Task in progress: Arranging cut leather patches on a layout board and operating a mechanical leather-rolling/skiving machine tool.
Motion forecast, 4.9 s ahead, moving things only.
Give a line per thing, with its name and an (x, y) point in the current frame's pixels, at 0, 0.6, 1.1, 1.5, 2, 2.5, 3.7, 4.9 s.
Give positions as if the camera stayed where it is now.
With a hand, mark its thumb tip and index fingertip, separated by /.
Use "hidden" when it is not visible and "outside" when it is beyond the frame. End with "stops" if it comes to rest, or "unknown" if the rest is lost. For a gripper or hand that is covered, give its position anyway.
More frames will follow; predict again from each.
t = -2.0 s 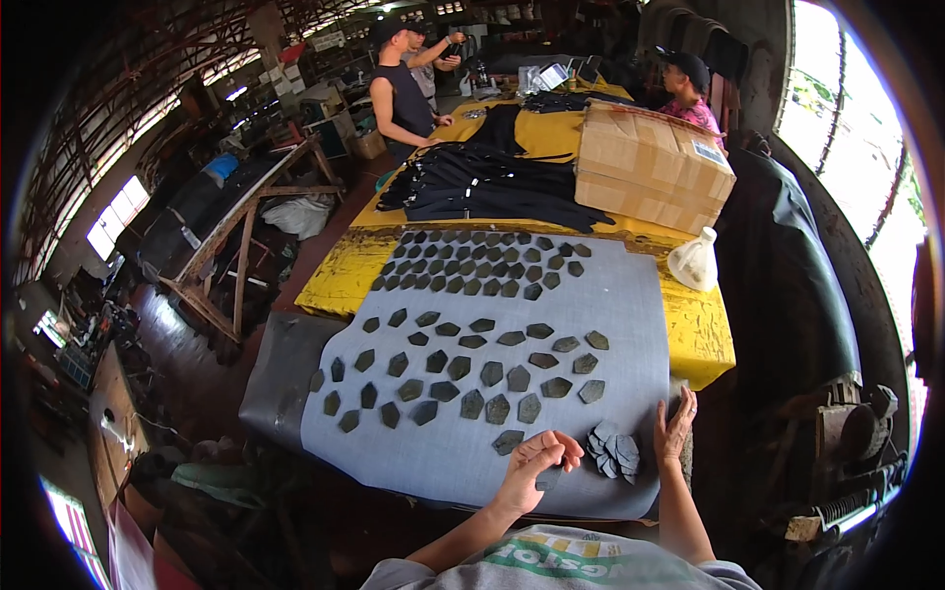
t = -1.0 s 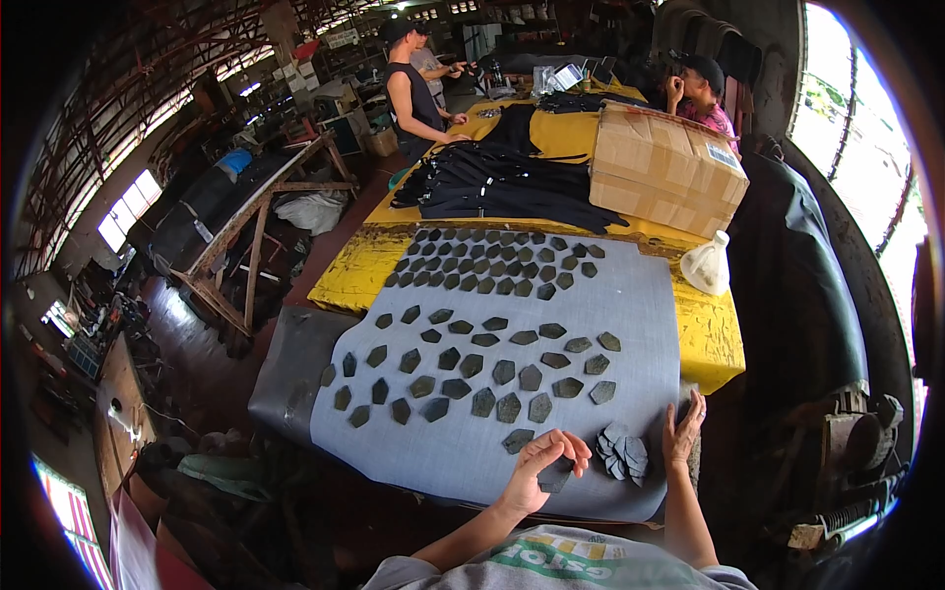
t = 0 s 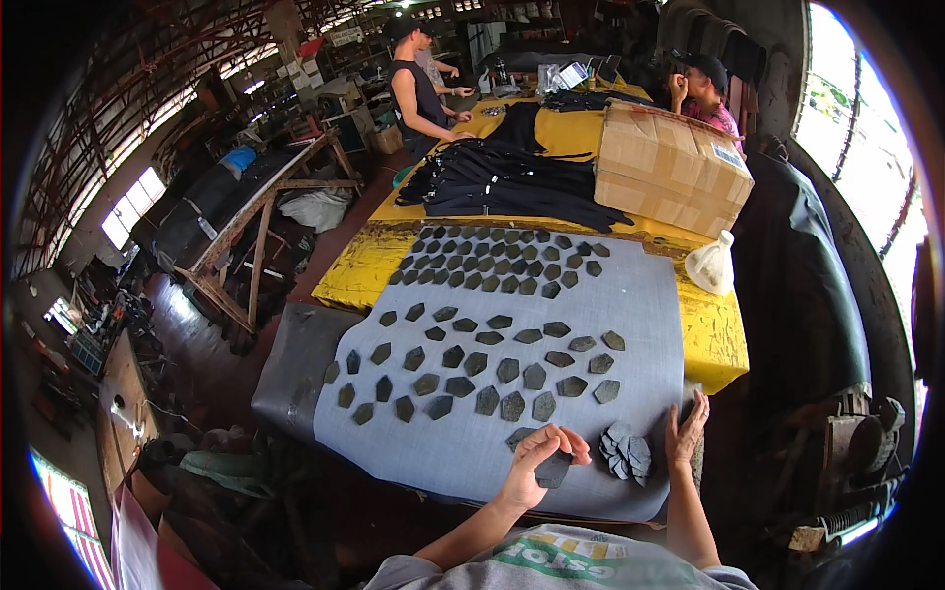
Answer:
stack of pentagonal leather patches: (554, 469) (551, 468) (551, 466) (553, 468) (551, 468) (550, 469) (551, 471) (537, 429)
left hand: (551, 440)/(563, 453) (550, 439)/(562, 452) (551, 434)/(572, 440) (555, 437)/(572, 448) (551, 436)/(562, 453) (552, 437)/(564, 452) (554, 443)/(562, 459) (505, 384)/(536, 387)

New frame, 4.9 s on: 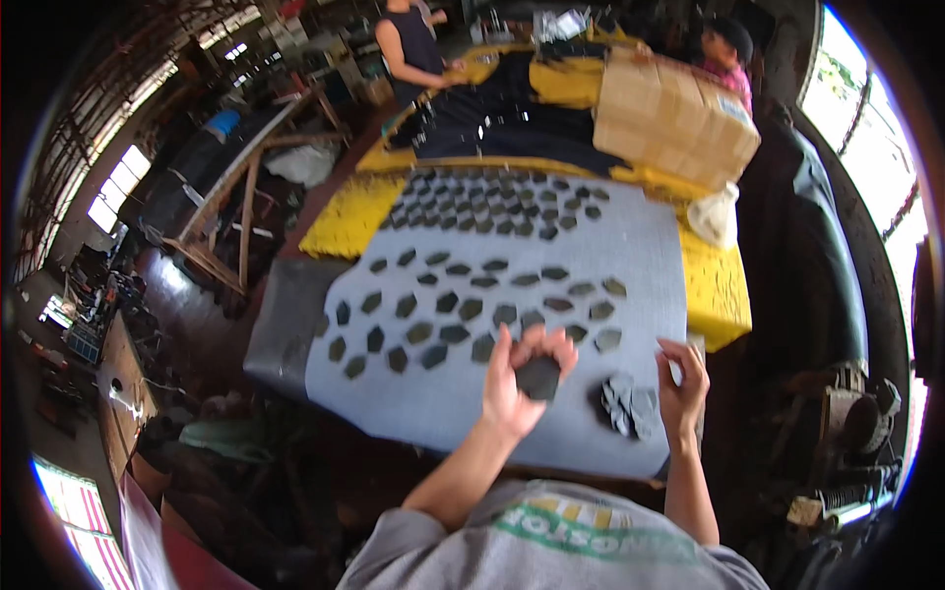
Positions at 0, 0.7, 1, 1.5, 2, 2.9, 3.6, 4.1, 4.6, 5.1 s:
stack of pentagonal leather patches: (537, 379) (581, 371) (572, 384) (567, 391) (569, 397) (682, 395) (839, 463) (853, 507) (710, 428) (655, 393)
single black leather patch: hidden hidden hidden hidden hidden (708, 436) (804, 561) (847, 490) (678, 384) (673, 394)
left hand: (503, 331)/(536, 334) (540, 311)/(605, 318) (545, 325)/(597, 332) (537, 352)/(582, 368) (569, 359)/(584, 375) (675, 359)/(683, 377) (833, 426)/(825, 440) (847, 483)/(840, 495) (676, 367)/(679, 369) (634, 372)/(628, 355)
right hand: (668, 359)/(666, 346) (584, 392)/(583, 343) (576, 402)/(573, 350) (572, 407)/(558, 360) (578, 401)/(579, 366) (727, 452)/(738, 442) (805, 580)/(808, 577) (844, 533)/(845, 531) unknown

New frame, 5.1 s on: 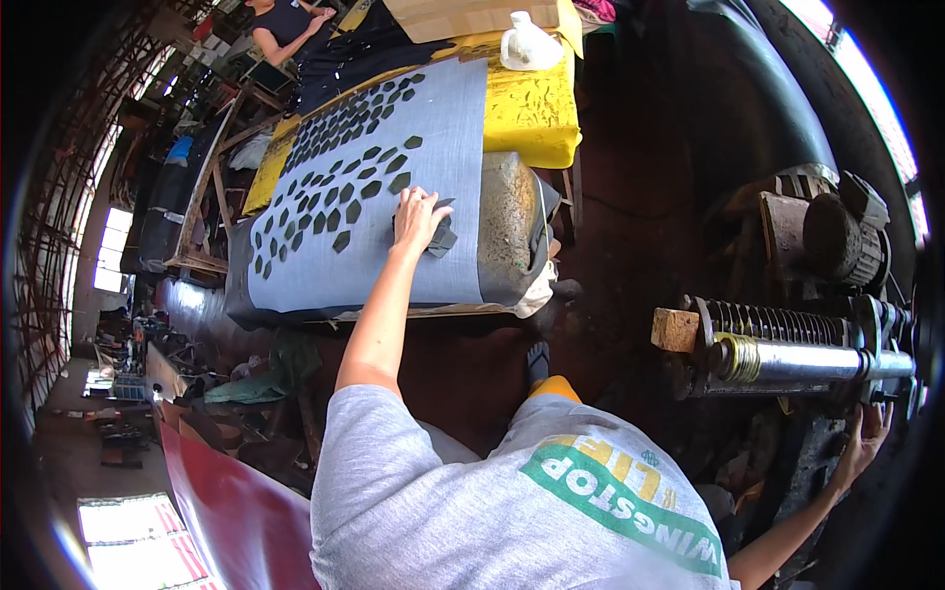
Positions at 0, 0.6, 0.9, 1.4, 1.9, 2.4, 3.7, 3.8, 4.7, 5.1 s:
single black leather patch: (417, 202) (433, 216) (440, 222) stops
hinged steel upper roller: (790, 361) (801, 361) (829, 351) (832, 253) (809, 222) (800, 223) (771, 227) (773, 223) (797, 212) (797, 212)
left hand: (441, 203)/(435, 191) (461, 205)/(429, 165) (476, 213)/(448, 169) (515, 257)/(498, 217) (504, 277)/(497, 247) (524, 333)/(523, 309) (528, 364)/(525, 344) (523, 372)/(520, 353) (543, 353)/(544, 349) (567, 309)/(562, 322)
right hand: (864, 412)/(886, 401) (865, 387)/(891, 390) unknown

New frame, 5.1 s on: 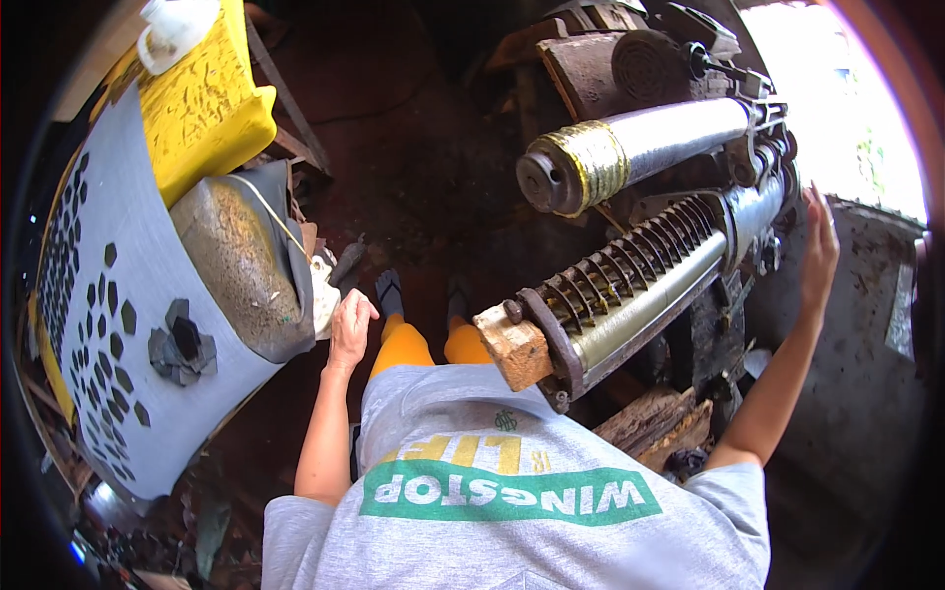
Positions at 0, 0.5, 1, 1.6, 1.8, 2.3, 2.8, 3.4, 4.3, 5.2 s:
dark purple rag: hidden (689, 462) (689, 462) (689, 462) (689, 462) (671, 454) (677, 458) (706, 474) (711, 408) (605, 411)
left hand: (364, 296)/(369, 308) (393, 291)/(390, 288) (409, 287)/(407, 282) (387, 279)/(385, 290) (404, 271)/(402, 282) (443, 294)/(439, 306) (416, 343)/(411, 351) (637, 514)/(630, 448) (690, 387)/(718, 382) (553, 507)/(546, 506)
right hand: (816, 206)/(816, 182) (779, 426)/(783, 424) (761, 406)/(768, 405) (744, 382)/(748, 377) (729, 411)/(741, 413) (682, 442)/(689, 452) unknown

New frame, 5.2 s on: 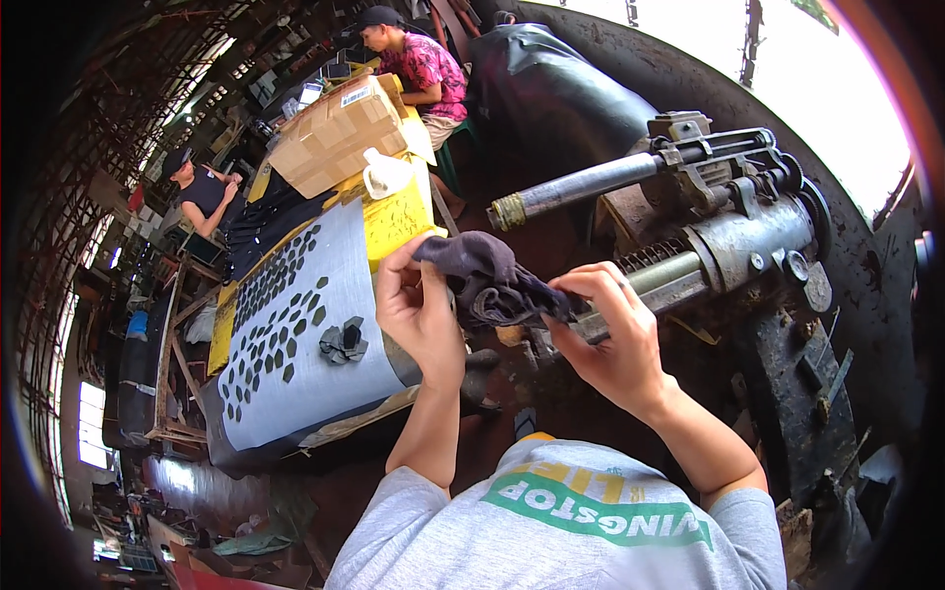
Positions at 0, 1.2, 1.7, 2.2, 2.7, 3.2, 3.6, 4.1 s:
dark purple rag: (495, 280) (526, 212) (538, 210) (536, 202) (522, 213) (506, 219) stops
left hand: (429, 250)/(422, 236) (548, 253)/(520, 167) (534, 238)/(524, 194) (528, 227)/(518, 197) (528, 232)/(514, 205) (524, 227)/(522, 221) (520, 232)/(520, 223) (517, 232)/(517, 221)
right hand: (563, 321)/(566, 286) (614, 205)/(584, 159) (602, 195)/(594, 180) (587, 197)/(572, 175) (592, 196)/(574, 176) (596, 203)/(578, 177) (607, 204)/(591, 193) (596, 203)/(575, 183)

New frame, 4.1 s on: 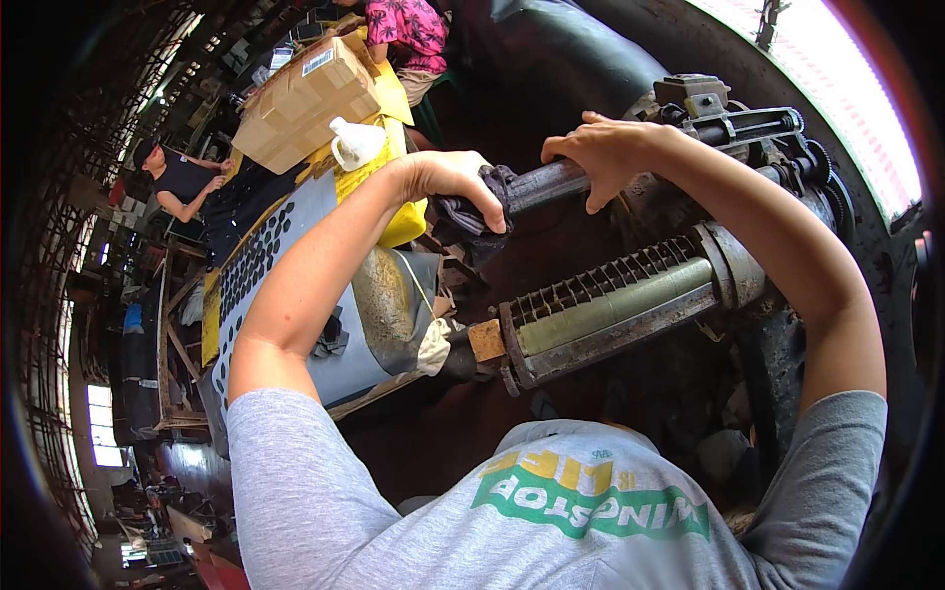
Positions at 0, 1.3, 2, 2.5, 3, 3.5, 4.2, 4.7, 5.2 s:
hinged steel upper roller: (549, 183) (544, 186) (538, 186) (537, 188) (532, 191) stops
dark purple rag: (475, 211) (465, 217) (464, 218) (461, 219) (459, 220) stops
left hand: (495, 230)/(496, 212) (484, 232)/(489, 219) (484, 237)/(486, 220) (481, 238)/(482, 220) (481, 238)/(482, 219) (479, 239)/(480, 222) stops
right hand: (592, 185)/(567, 160) (581, 180)/(562, 156) (577, 188)/(562, 162) (581, 185)/(566, 172) (579, 208)/(568, 189) (572, 196)/(560, 169) (568, 207)/(558, 177) (557, 197)/(551, 171) (564, 208)/(560, 191)

